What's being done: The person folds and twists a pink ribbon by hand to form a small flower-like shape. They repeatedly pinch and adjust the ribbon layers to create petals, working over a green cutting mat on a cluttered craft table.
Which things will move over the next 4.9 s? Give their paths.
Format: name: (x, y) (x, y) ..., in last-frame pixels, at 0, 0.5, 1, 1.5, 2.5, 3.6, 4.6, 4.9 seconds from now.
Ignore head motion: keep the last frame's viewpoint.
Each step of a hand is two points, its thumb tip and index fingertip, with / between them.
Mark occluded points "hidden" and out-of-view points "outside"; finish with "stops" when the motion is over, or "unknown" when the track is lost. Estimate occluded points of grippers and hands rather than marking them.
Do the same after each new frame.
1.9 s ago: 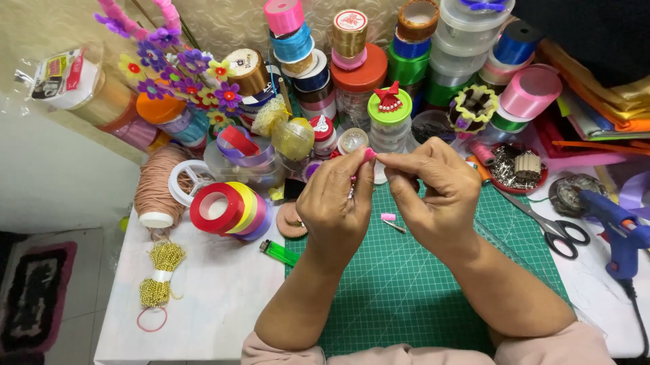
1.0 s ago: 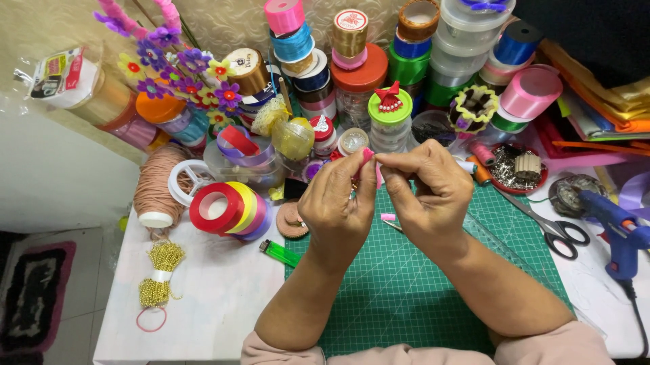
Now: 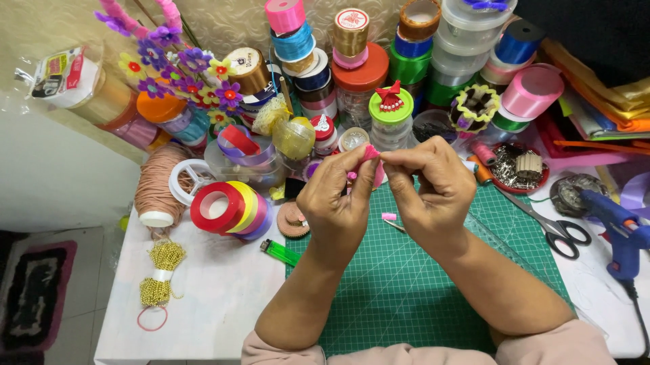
pink ribbon piece: (372, 157) (376, 155) (379, 154) (375, 155) (379, 154) (375, 156) (381, 156) (371, 177)
left hand: (374, 155)/(370, 145) (378, 157)/(377, 149) (379, 154)/(379, 147) (375, 153)/(376, 147) (379, 153)/(379, 147) (378, 155)/(374, 146) (382, 156)/(382, 148) (372, 162)/(372, 153)
right hand: (390, 158)/(385, 153) (393, 158)/(388, 153) (395, 158)/(387, 153) (392, 156)/(387, 153) (390, 156)/(386, 150) (389, 158)/(386, 152) (408, 141)/(392, 136) (406, 155)/(399, 152)

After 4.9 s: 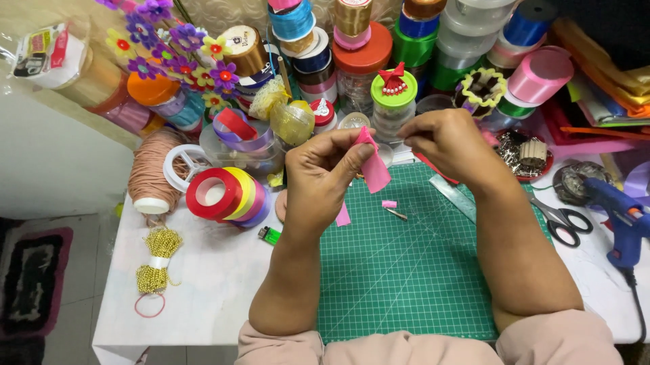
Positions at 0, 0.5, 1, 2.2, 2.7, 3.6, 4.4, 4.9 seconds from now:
pink ribbon piece: (373, 162) (374, 170) (390, 203) (396, 187) (397, 189) (403, 187) (410, 168) (404, 160)
left hand: (374, 146)/(374, 137) (376, 148)/(379, 136) (405, 183)/(412, 173) (396, 165)/(404, 163) (392, 165)/(403, 163) (407, 166)/(410, 158) (410, 170)/(410, 164) (405, 161)/(407, 151)
right hand: (408, 141)/(401, 137) (399, 186)/(397, 185) (407, 158)/(387, 158) (402, 180)/(401, 142) (393, 187)/(397, 172) (413, 180)/(413, 149) (408, 166)/(410, 157) (407, 154)/(405, 153)

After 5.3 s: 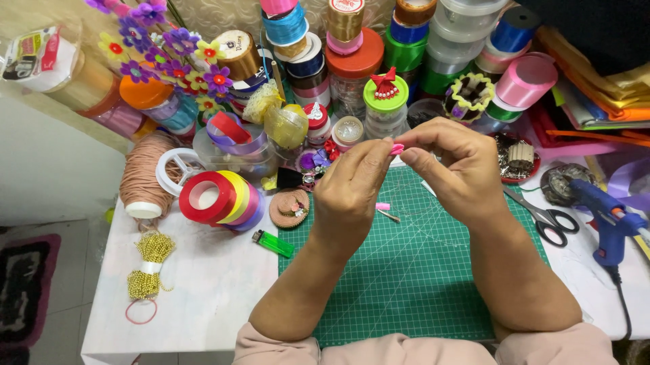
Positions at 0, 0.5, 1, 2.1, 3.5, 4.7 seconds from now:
pink ribbon piece: (396, 150) (396, 149) (400, 152) (362, 161) (355, 162) (367, 153)
left hand: (389, 149)/(393, 140) (394, 149)/(396, 140) (394, 151)/(398, 144) (362, 147)/(362, 135) (353, 139)/(351, 134) (365, 139)/(366, 132)
right hand: (403, 146)/(396, 141) (404, 144)/(394, 146) (412, 136)/(402, 143) (392, 166)/(389, 159) (393, 167)/(390, 159) (381, 144)/(371, 137)

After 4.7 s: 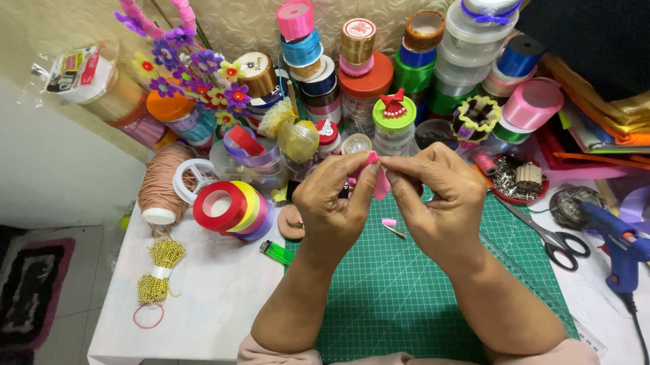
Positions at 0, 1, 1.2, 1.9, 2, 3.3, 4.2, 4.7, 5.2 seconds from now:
pink ribbon piece: (378, 174) (375, 161) (373, 162) stops
right hand: (391, 167)/(381, 160) (389, 163)/(383, 158) (387, 163)/(382, 160) (385, 162)/(381, 161) (387, 161)/(382, 159) (379, 166)/(381, 145) (375, 172)/(374, 152) (377, 171)/(377, 154) (378, 165)/(376, 157)

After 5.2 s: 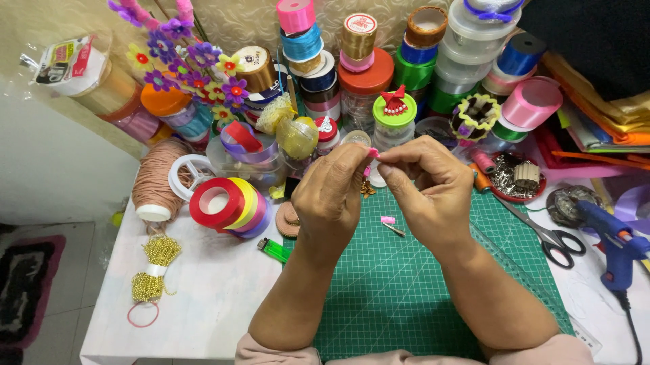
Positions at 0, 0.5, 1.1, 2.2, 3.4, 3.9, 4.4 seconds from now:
right hand: (381, 161)/(378, 152) (389, 158)/(382, 160) (388, 157)/(385, 158) (397, 156)/(385, 156) (398, 154)/(385, 156) (400, 153)/(385, 154) (395, 148)/(383, 149)

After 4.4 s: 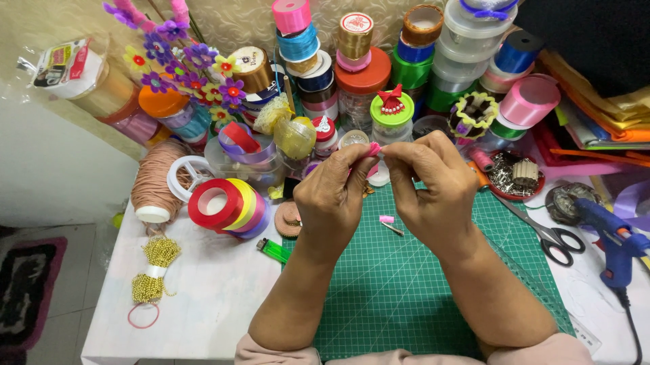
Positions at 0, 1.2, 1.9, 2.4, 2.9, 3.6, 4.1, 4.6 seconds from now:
pink ribbon piece: (374, 151) (368, 152) (370, 174) (380, 182) (401, 188) (391, 209) stops
left hand: (377, 151)/(376, 148) (368, 153)/(368, 149) (374, 158)/(367, 154) (384, 171)/(382, 167) (399, 183)/(403, 185) (402, 197)/(402, 191) (396, 194)/(396, 184) (400, 190)/(401, 180)
right hand: (391, 146)/(379, 147) (381, 150)/(367, 141) (375, 169)/(374, 149) (381, 174)/(375, 156) (398, 174)/(400, 174) (407, 149)/(401, 157) (396, 168)/(396, 177) (405, 163)/(403, 171)

